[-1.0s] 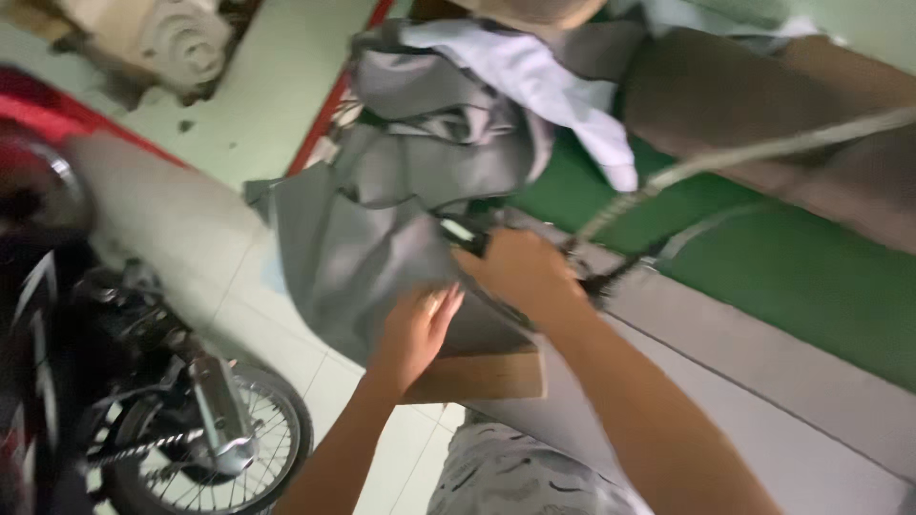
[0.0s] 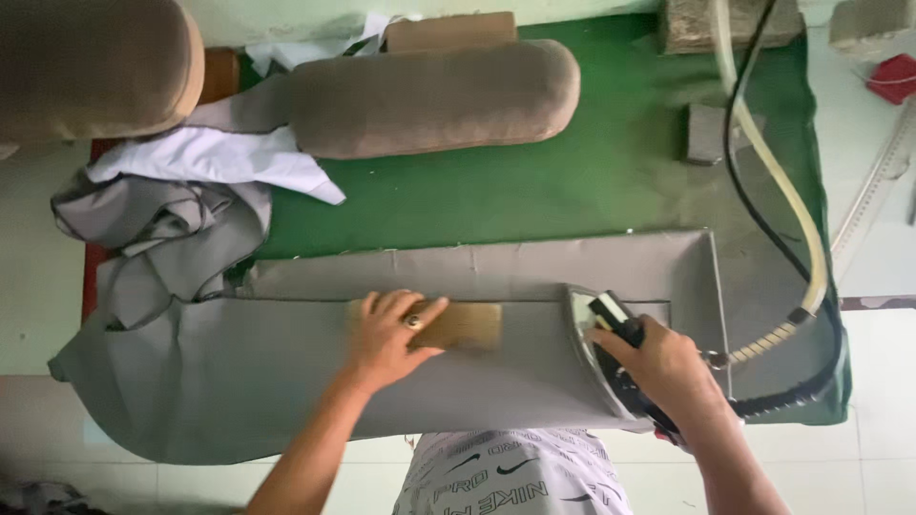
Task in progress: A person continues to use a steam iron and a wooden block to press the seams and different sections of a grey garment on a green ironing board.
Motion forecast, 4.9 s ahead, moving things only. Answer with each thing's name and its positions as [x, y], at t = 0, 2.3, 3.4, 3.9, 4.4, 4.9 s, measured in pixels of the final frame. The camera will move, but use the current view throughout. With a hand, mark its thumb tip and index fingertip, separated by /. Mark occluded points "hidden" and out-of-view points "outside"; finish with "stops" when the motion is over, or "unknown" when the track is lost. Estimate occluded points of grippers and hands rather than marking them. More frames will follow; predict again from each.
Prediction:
steam iron: [618, 358] [741, 252] [407, 335] [379, 355] [334, 377] [370, 390]
wooden block: [437, 325] [519, 211] stops
grey trouser panel with white pocket: [329, 383] [506, 376] [461, 398] stops
left hand: [438, 355]/[446, 305] [458, 384]/[417, 346] [354, 355]/[323, 327] [320, 362]/[286, 337] [300, 359]/[288, 338] [317, 358]/[294, 337]

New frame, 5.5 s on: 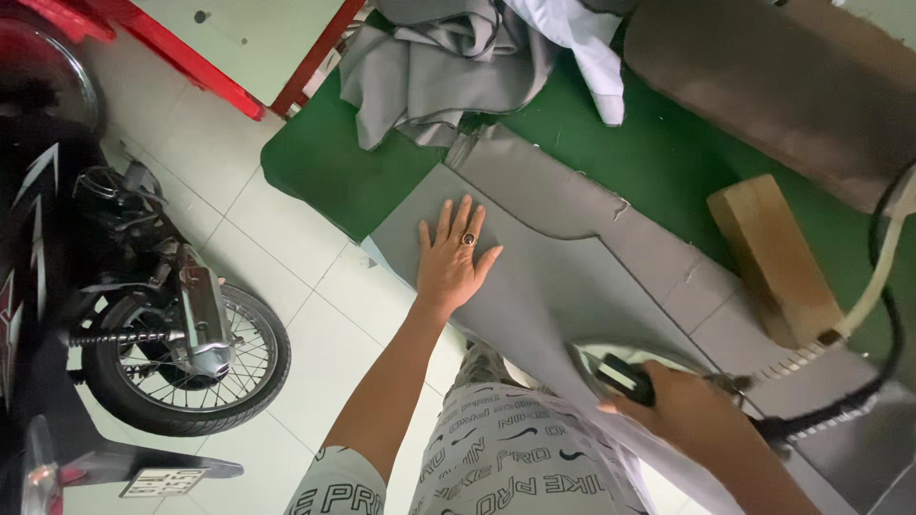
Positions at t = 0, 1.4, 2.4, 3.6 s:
steam iron: [655, 393] [447, 236] [602, 360] [642, 345]
left hand: [498, 256]/[481, 214] [407, 228]/[402, 193] [482, 245]/[465, 207] [489, 247]/[469, 209]
right hand: [606, 412]/[651, 402] [408, 238]/[459, 232] [563, 381]/[604, 372] [599, 330]/[639, 333]

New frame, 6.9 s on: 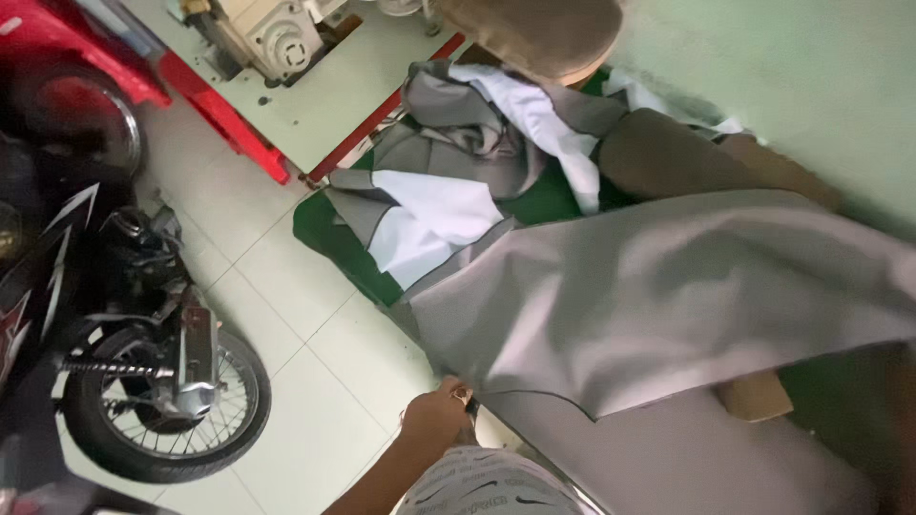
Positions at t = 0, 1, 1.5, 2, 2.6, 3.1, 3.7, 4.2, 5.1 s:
grey trouser panel with white pocket: [644, 293] [656, 296] [627, 410] [692, 409] [789, 369] [729, 339] [844, 359] [663, 54] [546, 313]
left hand: [467, 425]/[459, 416] [485, 336]/[494, 334] [480, 381]/[486, 372] [542, 395]/[555, 348] [540, 418]/[570, 350] [567, 289]/[565, 292] [536, 211]/[554, 225] [486, 98]/[485, 88] [514, 391]/[501, 391]
right hand: [826, 350]/[886, 342] [557, 365]/[568, 328] [614, 382]/[613, 373] [643, 387]/[636, 405] [623, 407]/[634, 425] [585, 495]/[569, 492] [603, 369]/[630, 410] unknown

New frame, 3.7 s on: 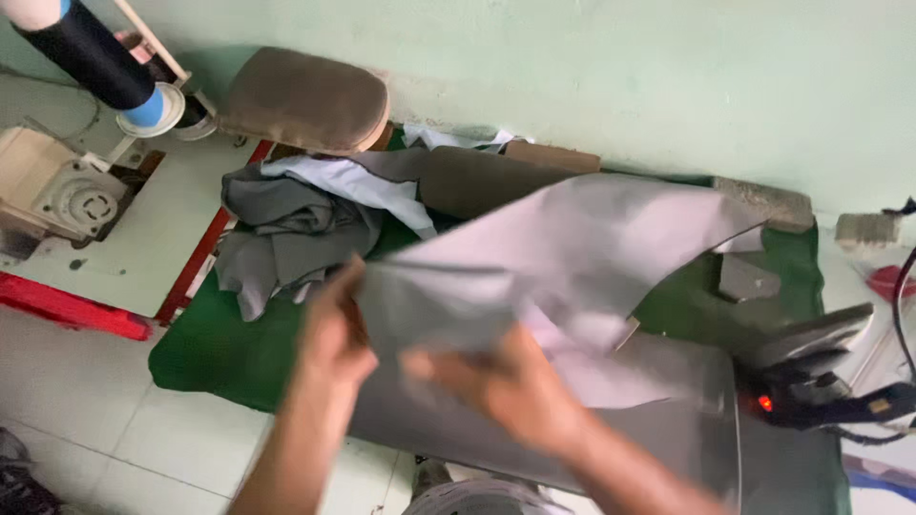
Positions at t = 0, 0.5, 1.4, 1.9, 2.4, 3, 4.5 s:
grey trouser panel with white pocket: [551, 272] [324, 121] [426, 342] [412, 352] [411, 336] [457, 386] [438, 363]
left hand: [350, 260]/[372, 265] [232, 191]/[236, 182] [428, 424]/[420, 431] [415, 465]/[408, 465] [399, 432]/[397, 427] [464, 277]/[461, 276] [477, 437]/[477, 439]

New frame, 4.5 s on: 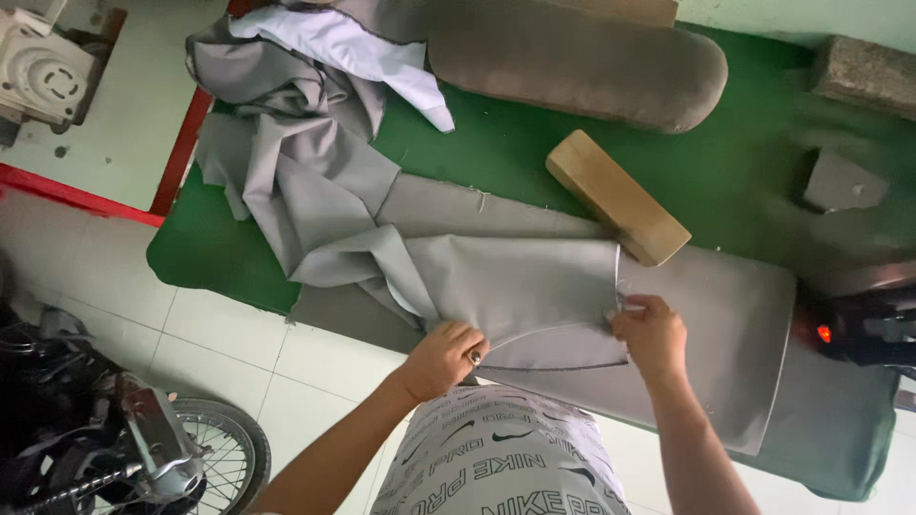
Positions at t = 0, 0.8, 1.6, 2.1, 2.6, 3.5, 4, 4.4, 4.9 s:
wooden block: [617, 197] [635, 171] [658, 177] stops
grey trouser panel with white pocket: [444, 272] [447, 285] [431, 288] [440, 280] [544, 319] [486, 248] [478, 255] [482, 262] [486, 273]
left hand: [483, 350]/[483, 352] [476, 370]/[480, 358] [472, 366]/[474, 355] [457, 315]/[457, 309] [438, 305]/[456, 275] [470, 303]/[467, 309] [425, 315]/[432, 308] [421, 276]/[426, 267] [481, 204]/[528, 162]
right hand: [621, 321]/[631, 306] [657, 227]/[687, 183] [594, 322]/[602, 324] [673, 317]/[669, 287] unknown

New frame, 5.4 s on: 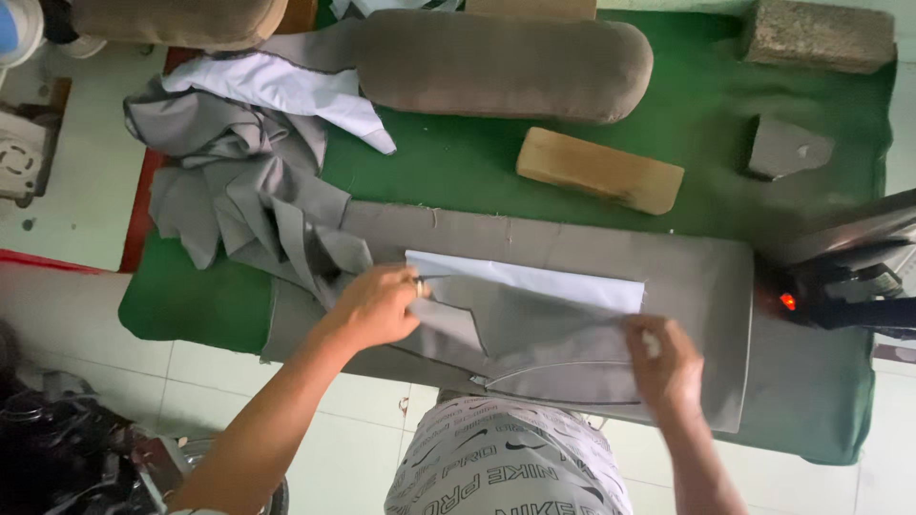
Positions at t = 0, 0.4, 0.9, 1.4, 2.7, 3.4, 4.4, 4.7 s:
grey trouser panel with white pocket: [451, 322] [451, 301] [450, 288] [452, 284] [456, 281] [451, 278] [448, 281] [449, 287]
left hand: [408, 309]/[423, 297] [447, 244]/[456, 217] [579, 383]/[585, 372] [513, 345]/[515, 335] [483, 366]/[479, 316] [494, 367]/[500, 361] [426, 338]/[429, 338] [424, 351]/[429, 346]
right hand: [633, 336]/[628, 332] [648, 284]/[667, 263] [595, 419]/[615, 386] [636, 398]/[638, 387] [667, 347]/[688, 338] [651, 331]/[653, 327] [637, 329]/[644, 337] [639, 332]/[645, 347]

